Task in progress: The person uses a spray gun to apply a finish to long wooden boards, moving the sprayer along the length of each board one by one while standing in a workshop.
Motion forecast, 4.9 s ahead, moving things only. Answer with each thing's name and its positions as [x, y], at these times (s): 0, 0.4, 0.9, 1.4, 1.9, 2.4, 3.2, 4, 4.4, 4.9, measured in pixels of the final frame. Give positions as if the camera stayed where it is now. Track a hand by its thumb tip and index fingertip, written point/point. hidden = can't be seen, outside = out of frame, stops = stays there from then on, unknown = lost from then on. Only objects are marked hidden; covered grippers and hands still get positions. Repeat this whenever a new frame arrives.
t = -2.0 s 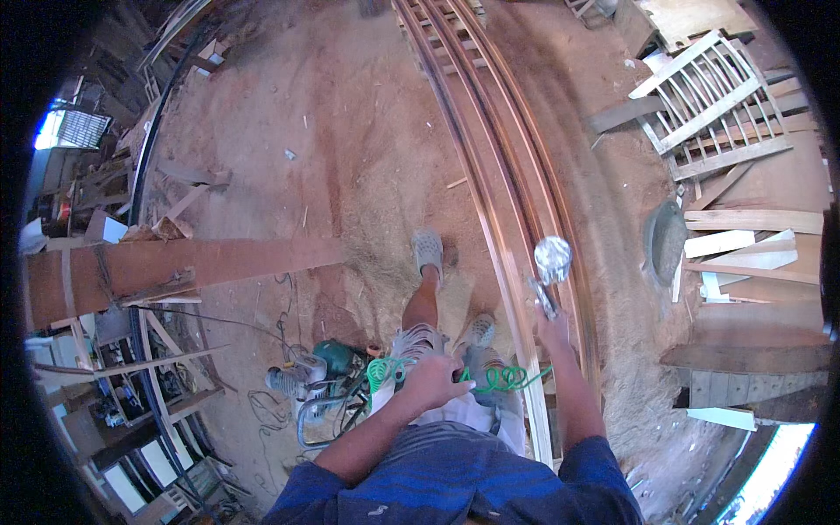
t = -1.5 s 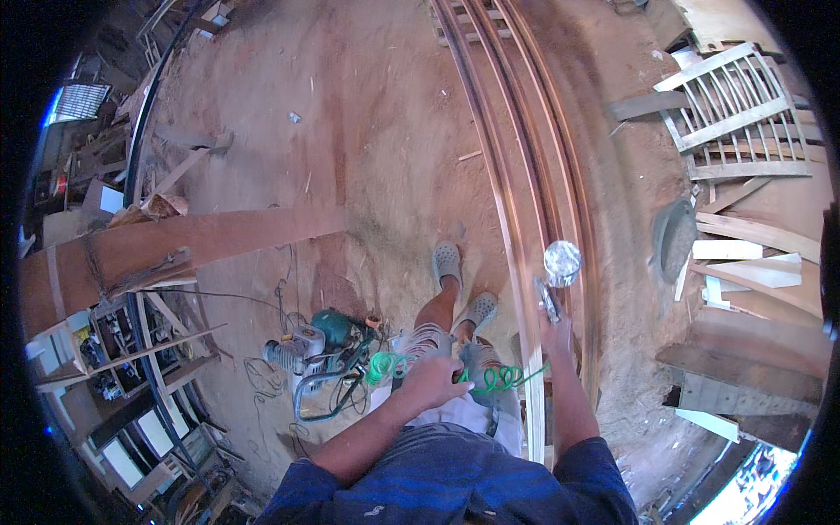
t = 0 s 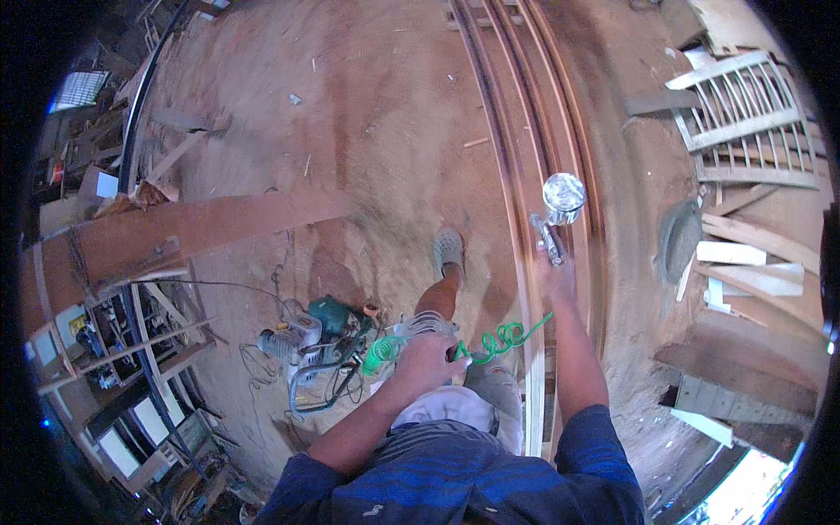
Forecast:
metal spray gun with cup: [558, 214] [559, 315] [565, 381] [568, 309] [576, 215] [578, 280] [562, 412] [569, 310] [568, 216] [570, 134]
green coiled air hose: [459, 352] [482, 414] [485, 444] [472, 416] [458, 385] [468, 413] [462, 453] [440, 409] [421, 373] [403, 347]
left hand: [466, 362]/[451, 353] [488, 425]/[472, 416] [493, 454]/[477, 441] [480, 430]/[465, 418] [464, 395]/[452, 384] [475, 421]/[462, 410] [498, 473]/[488, 465] [483, 435]/[469, 424] [468, 391]/[458, 379] [462, 358]/[444, 349]
right hand: [542, 244]/[550, 228] [544, 344]/[552, 325] [548, 403]/[556, 389] [550, 335]/[559, 322] [552, 248]/[556, 239] [555, 307]/[559, 299] [548, 431]/[556, 419] [552, 339]/[558, 324] [548, 246]/[552, 233] [548, 167]/[551, 168]

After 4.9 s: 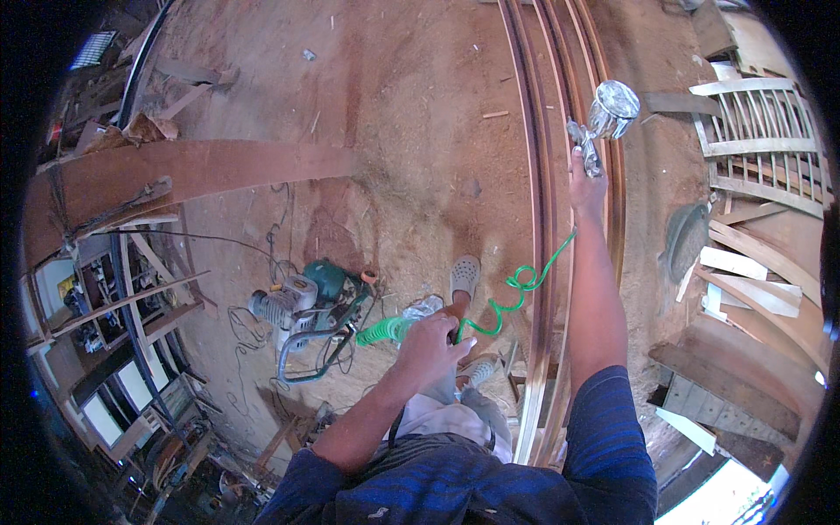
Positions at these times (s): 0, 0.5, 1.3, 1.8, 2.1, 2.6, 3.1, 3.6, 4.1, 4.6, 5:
metal spray gun with cup: [601, 125] [592, 239] [547, 426] [537, 441] [548, 426] [572, 407] [548, 432] [530, 470] [520, 494] [514, 487] [522, 468]
green coiled air hose: [408, 328] [426, 361] [459, 458] [448, 466] [440, 463] [429, 460] [436, 475] [448, 490] [464, 501] [462, 499] [454, 489]
left hand: [473, 344]/[452, 333] [479, 385]/[462, 370] [488, 486]/[481, 475] [473, 494]/[469, 483] [468, 488]/[461, 479] [460, 479]/[451, 470] [465, 493]/[457, 485] [469, 511]/[465, 503] [469, 517]/[470, 509] [463, 511]/[464, 503] [461, 500]/[459, 493]
right hand: [576, 154]/[576, 156] [565, 268]/[570, 257] [530, 445]/[539, 434] [518, 457]/[527, 447] [527, 441]/[535, 430] [544, 422]/[552, 409] [526, 447]/[533, 436] [512, 480]/[521, 472] [498, 503]/[509, 496] [494, 494]/[506, 488] [502, 478]/[514, 469]

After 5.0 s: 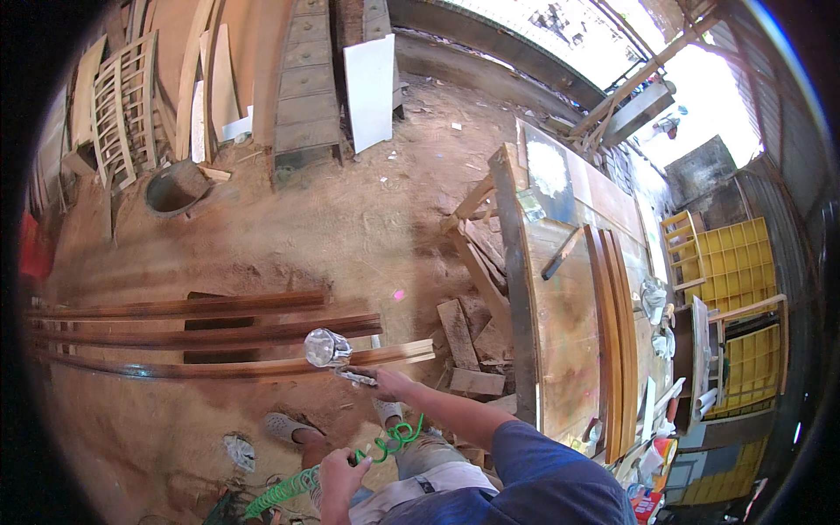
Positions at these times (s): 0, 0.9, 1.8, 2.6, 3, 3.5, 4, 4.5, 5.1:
metal spray gun with cup: [336, 357] [204, 351] [366, 332] [418, 344] [342, 352] [250, 359] [323, 364] [461, 356] [487, 374]
green coiled air hose: [312, 480] [253, 499] [337, 476] [370, 476] [334, 489] [278, 500] [302, 492] [374, 479] [350, 451]
left hand: [371, 463]/[353, 466] [285, 474]/[280, 482] [407, 444]/[392, 445] [447, 448]/[432, 448] [401, 459]/[387, 460] [316, 478]/[310, 484] [352, 475]/[340, 480] [437, 463]/[420, 462] [355, 455]/[334, 445]
right hand: [356, 388]/[350, 367] [224, 380]/[221, 366] [384, 360]/[381, 349] [435, 372]/[430, 360] [363, 380]/[360, 367] [269, 390]/[269, 379] [338, 393]/[329, 374] [462, 386]/[459, 369] [457, 399]/[462, 388]

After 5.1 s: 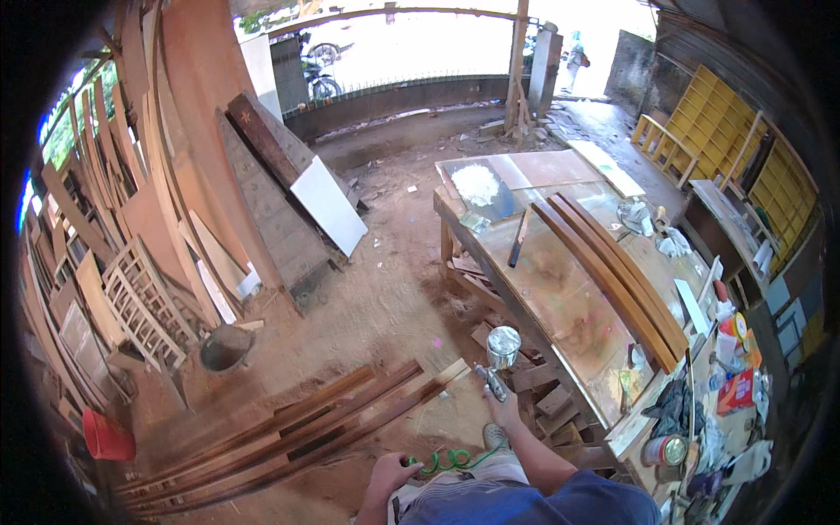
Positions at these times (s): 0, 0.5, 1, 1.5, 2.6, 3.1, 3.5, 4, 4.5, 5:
metal spray gun with cup: [499, 360] [447, 389] [441, 395] [422, 441] [469, 398] [480, 388] [445, 411] [406, 441] [479, 398] [471, 405]
green coiled air hose: [417, 465] [369, 474] [335, 471] [296, 481] [344, 473] [345, 470] [319, 478] [310, 486] [338, 473] [335, 475]
left hand: [421, 465]/[405, 466] [373, 477]/[354, 476] [340, 476]/[325, 474] [294, 483]/[281, 479] [331, 483]/[315, 482] [333, 480]/[318, 480] [311, 485]/[297, 482] [302, 488]/[287, 484] [325, 481]/[311, 478] [324, 481]/[310, 478]
right hand: [484, 390]/[485, 380] [431, 422]/[435, 414] [418, 421]/[424, 412] [391, 452]/[398, 452] [444, 406]/[444, 407] [453, 395]/[455, 395] [421, 418]/[421, 420] [383, 452]/[386, 452] [453, 407]/[448, 414] [442, 413]/[443, 414]

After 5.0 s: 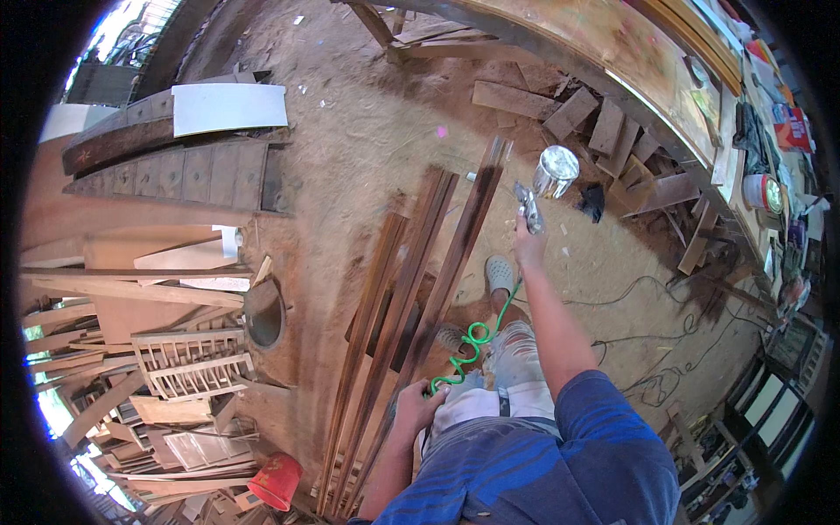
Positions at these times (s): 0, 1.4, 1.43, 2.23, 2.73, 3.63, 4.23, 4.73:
metal spray gun with cup: [546, 184] [556, 353] [551, 359] [569, 193] [513, 160] [423, 337] [362, 454] [310, 479]
green coiled air hose: [451, 373] [449, 409] [449, 408] [495, 376] [501, 429] [493, 442] [473, 422] [458, 421]
left hand: [447, 392]/[431, 396] [439, 416]/[432, 412] [439, 416]/[432, 412] [490, 387]/[480, 387] [524, 380]/[512, 383] [496, 406]/[489, 404] [475, 432]/[472, 427] [458, 430]/[464, 426]
right hand: [518, 212]/[518, 212] [517, 376]/[516, 366] [515, 380]/[513, 372] [553, 261]/[545, 256] [527, 228]/[522, 229] [463, 368]/[453, 360] [411, 460]/[390, 451] [361, 490]/[347, 476]

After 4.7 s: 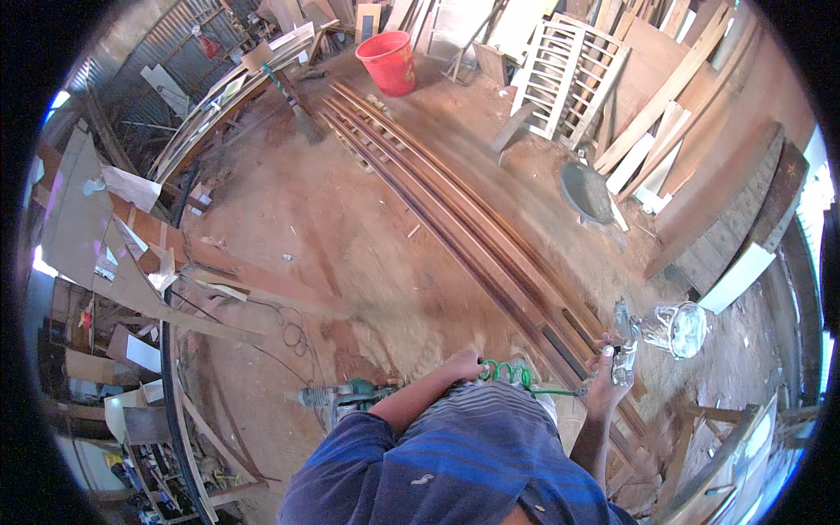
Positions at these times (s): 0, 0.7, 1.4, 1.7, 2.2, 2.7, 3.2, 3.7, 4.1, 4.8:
metal spray gun with cup: [659, 333] [649, 289] [555, 251] [545, 240] [548, 252] [503, 247] [471, 314] [456, 340] [460, 346] [465, 339]
green coiled air hose: [496, 371] [481, 338] [421, 290] [430, 282] [430, 267] [414, 239] [415, 209] [420, 225] [430, 233] [438, 227]
long stained wooden board: [470, 192] [470, 192] [470, 192] [470, 192] [470, 192] [470, 192] [470, 192] [470, 192] [470, 192] [503, 240]
left hand: [488, 369]/[480, 370] [474, 334]/[466, 330] [404, 275]/[402, 274] [412, 273]/[409, 270] [412, 253]/[410, 245] [410, 210]/[412, 209] [440, 216]/[445, 210] [461, 238]/[474, 226] [473, 247]/[489, 232] [490, 233]/[508, 222]
right hand: [609, 348]/[614, 334] [602, 301]/[605, 291] [503, 258]/[516, 246] [498, 244]/[518, 231] [502, 251]/[526, 242] [480, 241]/[487, 235] [450, 274]/[461, 277] [440, 297]/[453, 304] [447, 306]/[457, 314] [451, 300]/[462, 306]

